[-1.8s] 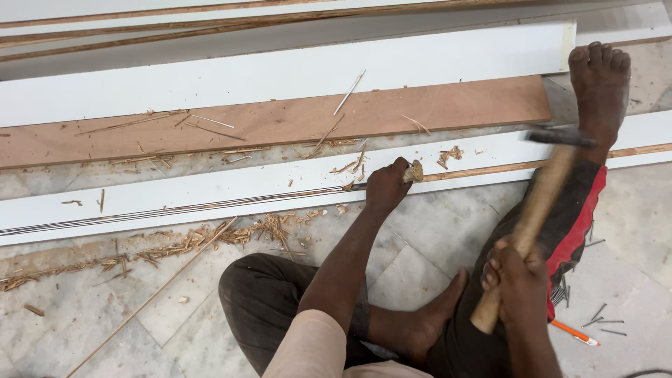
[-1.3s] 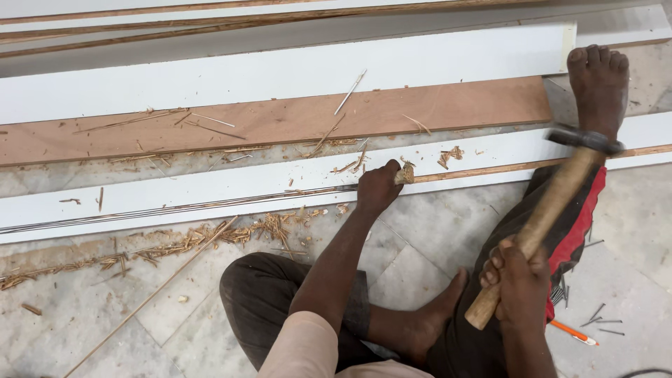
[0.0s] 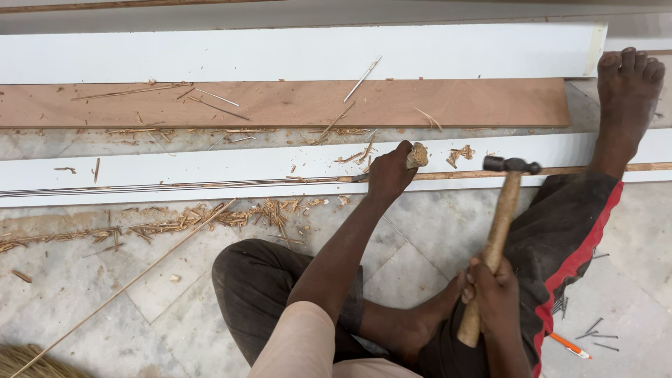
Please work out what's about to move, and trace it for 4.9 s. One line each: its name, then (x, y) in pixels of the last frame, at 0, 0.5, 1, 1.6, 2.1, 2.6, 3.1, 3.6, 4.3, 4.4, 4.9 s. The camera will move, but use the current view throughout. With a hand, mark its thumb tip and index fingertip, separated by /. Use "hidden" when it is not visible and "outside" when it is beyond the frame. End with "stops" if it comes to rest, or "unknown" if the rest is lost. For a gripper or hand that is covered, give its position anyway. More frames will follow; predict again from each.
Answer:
ball-peen hammer with wooden handle: (494, 242) (469, 242) (477, 240) (531, 227) (557, 216) (584, 216) (552, 223) (517, 234) (446, 247) (449, 249) (437, 255)
wood-handled chisel: (391, 167) (392, 169) (390, 170) (386, 173) (383, 170) (382, 171) (381, 174) (380, 173) (375, 176) (374, 176) (320, 153)
left hand: (418, 164)/(411, 149) (418, 169)/(411, 152) (415, 168)/(409, 154) (411, 176)/(406, 162) (409, 169)/(402, 155) (408, 171)/(401, 155) (406, 176)/(398, 162) (404, 176)/(398, 161) (399, 182)/(395, 165) (398, 183)/(394, 165) (340, 139)/(331, 139)
right hand: (473, 261)/(474, 261) (457, 265)/(454, 262) (462, 263)/(463, 264) (496, 251)/(494, 254) (510, 250)/(513, 250) (526, 251)/(528, 251) (502, 248)/(504, 250) (470, 254)/(471, 254) (432, 266)/(431, 265) (433, 264)/(434, 265) (424, 264)/(424, 269)

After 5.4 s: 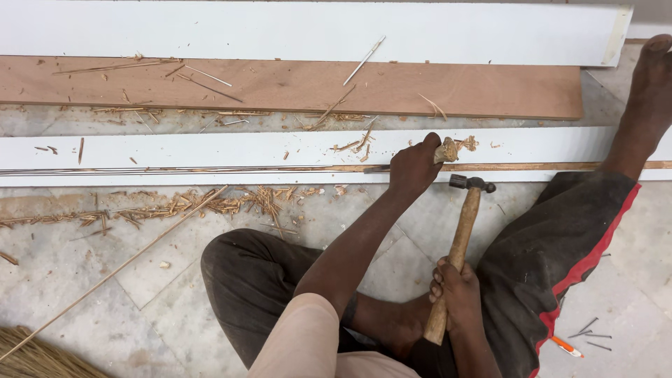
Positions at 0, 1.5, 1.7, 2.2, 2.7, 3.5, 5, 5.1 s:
ball-peen hammer with wooden handle: (458, 252) (562, 217) (504, 244) (624, 223) (590, 212) (573, 218) (569, 218) (564, 214)
wood-handled chisel: (414, 161) (425, 163) (415, 165) (414, 163) (412, 165) (402, 166) (383, 162) (384, 164)
left hand: (442, 163)/(435, 145) (446, 167)/(438, 155) (439, 163)/(432, 154) (439, 164)/(431, 150) (438, 162)/(428, 151) (428, 162)/(419, 151) (407, 157)/(400, 146) (407, 161)/(399, 149)
right hand: (441, 261)/(442, 263) (513, 253)/(516, 248) (494, 263)/(496, 258) (575, 250)/(580, 247) (524, 250)/(530, 245) (519, 253)/(524, 246) (537, 245)/(539, 243) (532, 244)/(535, 240)

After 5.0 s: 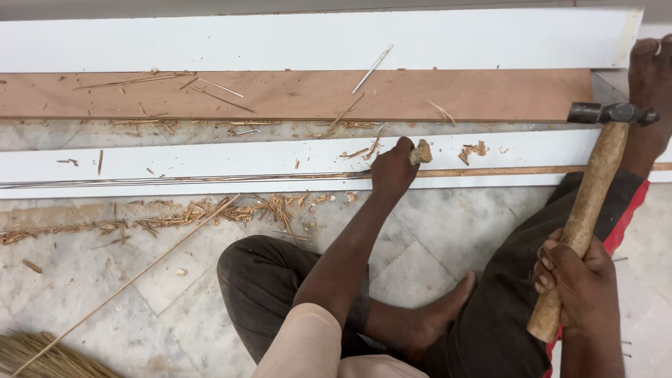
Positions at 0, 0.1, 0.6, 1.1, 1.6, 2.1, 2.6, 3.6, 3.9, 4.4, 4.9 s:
ball-peen hammer with wooden handle: (583, 215) (578, 211) (556, 201) (469, 242) (455, 252) (434, 259) (422, 259) (415, 262) (417, 264) (421, 253) (493, 218)
wood-handled chisel: (394, 164) (395, 166) (394, 169) (382, 176) (346, 186) (289, 181) (315, 177) (215, 162) (375, 175) (391, 176) (387, 172)
left hand: (417, 159)/(410, 148) (418, 163)/(409, 151) (417, 172)/(407, 159) (404, 182)/(397, 169) (366, 192)/(369, 173) (320, 176)/(315, 159) (338, 187)/(338, 171) (243, 151)/(224, 134) (405, 186)/(399, 165) (423, 191)/(413, 166) (414, 178)/(405, 166)
right hand: (550, 244)/(553, 241) (545, 243)/(549, 239) (509, 239)/(514, 233) (458, 260)/(461, 259) (442, 266)/(445, 266) (423, 270)/(425, 274) (412, 270)/(421, 274) (404, 271)/(407, 268) (405, 272)/(407, 268) (411, 267)/(410, 269) (468, 244)/(473, 234)

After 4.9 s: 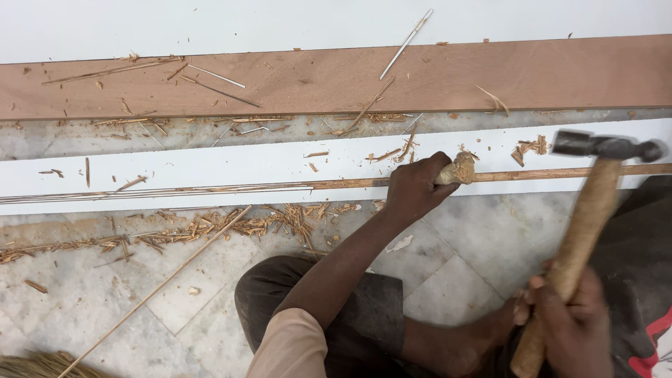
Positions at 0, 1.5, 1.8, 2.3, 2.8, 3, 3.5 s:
ball-peen hammer with wooden handle: (575, 250) (596, 301) (561, 271) (557, 285) (515, 274) (553, 266) (511, 245)
wood-handled chisel: (423, 176) (424, 183) (422, 186) (419, 186) (414, 190) (413, 186) (405, 183)
left hand: (460, 184)/(447, 168) (451, 187)/(440, 171) (449, 189)/(440, 173) (444, 190)/(435, 177) (440, 192)/(432, 180) (439, 191)/(431, 179) (432, 182)/(424, 168)
right hand: (537, 283)/(544, 268) (562, 294)/(565, 295) (530, 300)/(531, 290) (510, 296)/(516, 285) (498, 308)/(502, 298) (505, 295)/(510, 288) (503, 298)/(508, 280)

